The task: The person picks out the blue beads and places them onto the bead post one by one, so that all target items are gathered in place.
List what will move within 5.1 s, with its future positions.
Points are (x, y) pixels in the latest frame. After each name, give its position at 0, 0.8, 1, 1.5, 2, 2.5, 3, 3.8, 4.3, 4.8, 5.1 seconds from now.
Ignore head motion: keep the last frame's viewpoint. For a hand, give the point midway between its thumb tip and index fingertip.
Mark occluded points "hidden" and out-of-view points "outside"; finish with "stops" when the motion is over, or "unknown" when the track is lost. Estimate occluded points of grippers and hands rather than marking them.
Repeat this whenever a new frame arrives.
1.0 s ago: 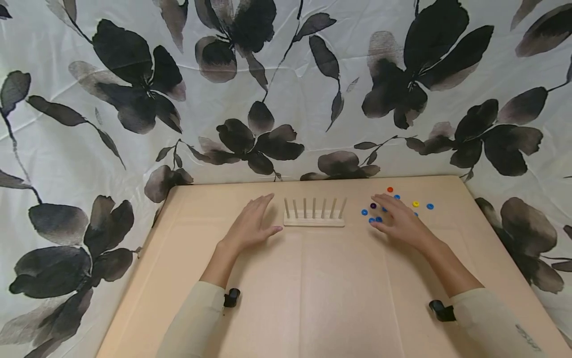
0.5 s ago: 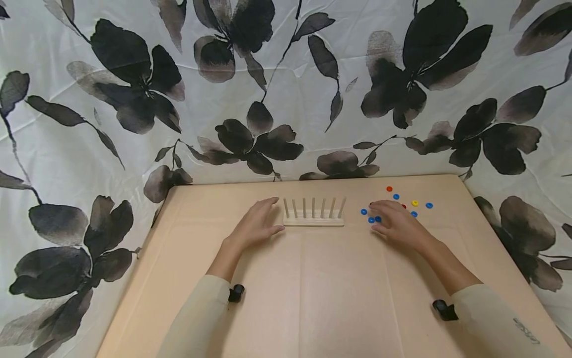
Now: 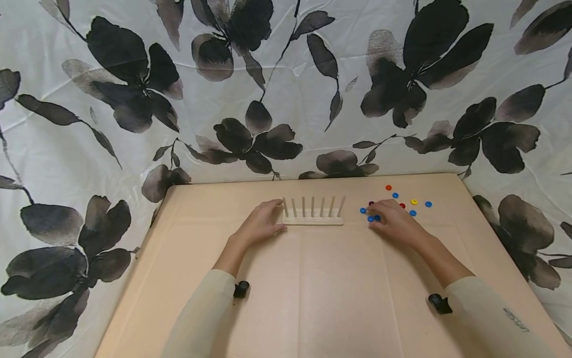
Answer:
blue bead: (370, 219) (370, 219) (370, 219) (370, 222) (371, 221) (367, 208) (357, 198) (334, 191) (318, 192) (305, 189) (296, 191)
right hand: (368, 219) (368, 222) (369, 221) (369, 224) (369, 222) (365, 209) (355, 200) (332, 194) (315, 193) (302, 190) (293, 192)

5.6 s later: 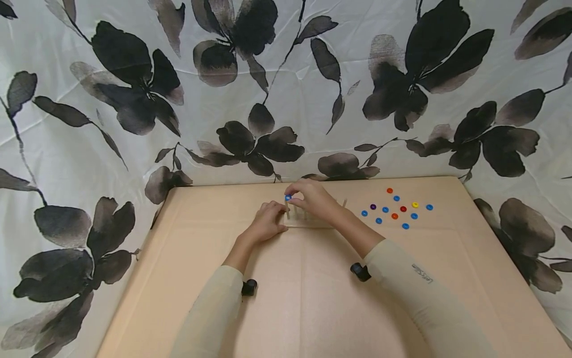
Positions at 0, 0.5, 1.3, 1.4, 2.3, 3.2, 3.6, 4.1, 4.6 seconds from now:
blue bead: (288, 198) (285, 200) (285, 203) (285, 203) (288, 219) stops
right hand: (285, 198) (282, 202) (285, 203) (285, 203) (304, 192) (362, 209) (375, 216) (378, 220) (379, 225)

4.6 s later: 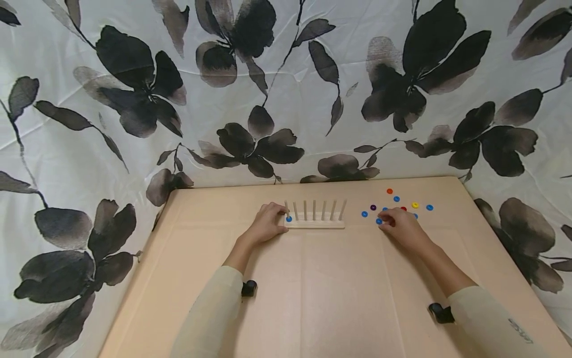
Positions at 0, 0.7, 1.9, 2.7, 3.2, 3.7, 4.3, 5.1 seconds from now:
blue bead: (379, 221) (379, 224) (375, 205) (353, 187) (332, 183) (310, 189) (296, 195) (285, 199)
right hand: (379, 223) (380, 228) (375, 208) (352, 188) (330, 186) (308, 191) (294, 197) (283, 201)

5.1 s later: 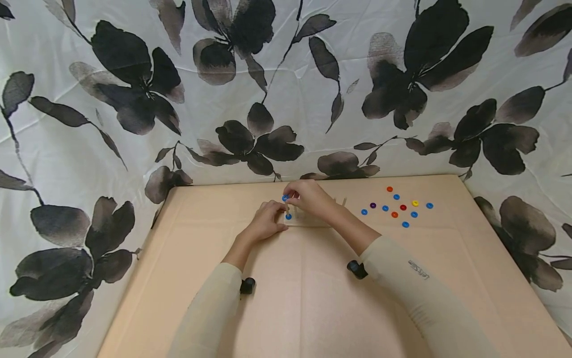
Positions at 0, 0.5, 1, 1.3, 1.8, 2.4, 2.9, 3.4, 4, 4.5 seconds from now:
blue bead: (285, 198) (285, 199) (285, 202) (285, 203) (288, 216) stops
right hand: (283, 200) (284, 202) (283, 203) (284, 203) (287, 201) (307, 197) (333, 198) (359, 200) (361, 209) (362, 212)

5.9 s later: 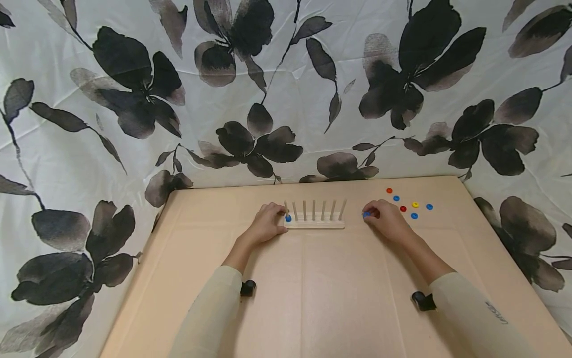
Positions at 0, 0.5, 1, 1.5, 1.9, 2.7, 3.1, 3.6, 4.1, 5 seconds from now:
blue bead: (366, 214) (368, 204) (355, 187) (339, 180) (318, 185) (298, 194) (291, 196) (286, 198) (286, 199) (289, 212)
right hand: (364, 216) (366, 205) (353, 189) (336, 182) (315, 187) (294, 196) (289, 197) (283, 200) (285, 201) (288, 200)

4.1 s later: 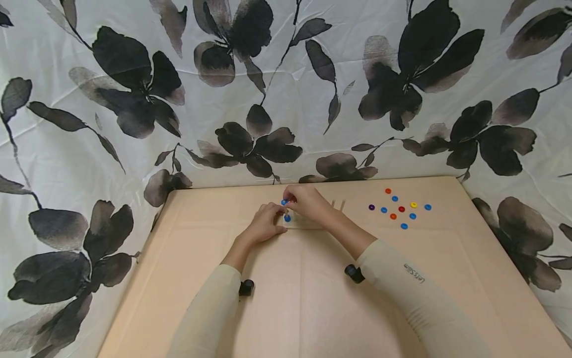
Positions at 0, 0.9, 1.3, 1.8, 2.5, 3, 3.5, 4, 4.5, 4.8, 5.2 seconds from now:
blue bead: (284, 202) (287, 215) stops
right hand: (282, 203) (286, 203) (296, 197) (317, 187) (366, 182) (396, 199) (401, 214) (402, 225) stops

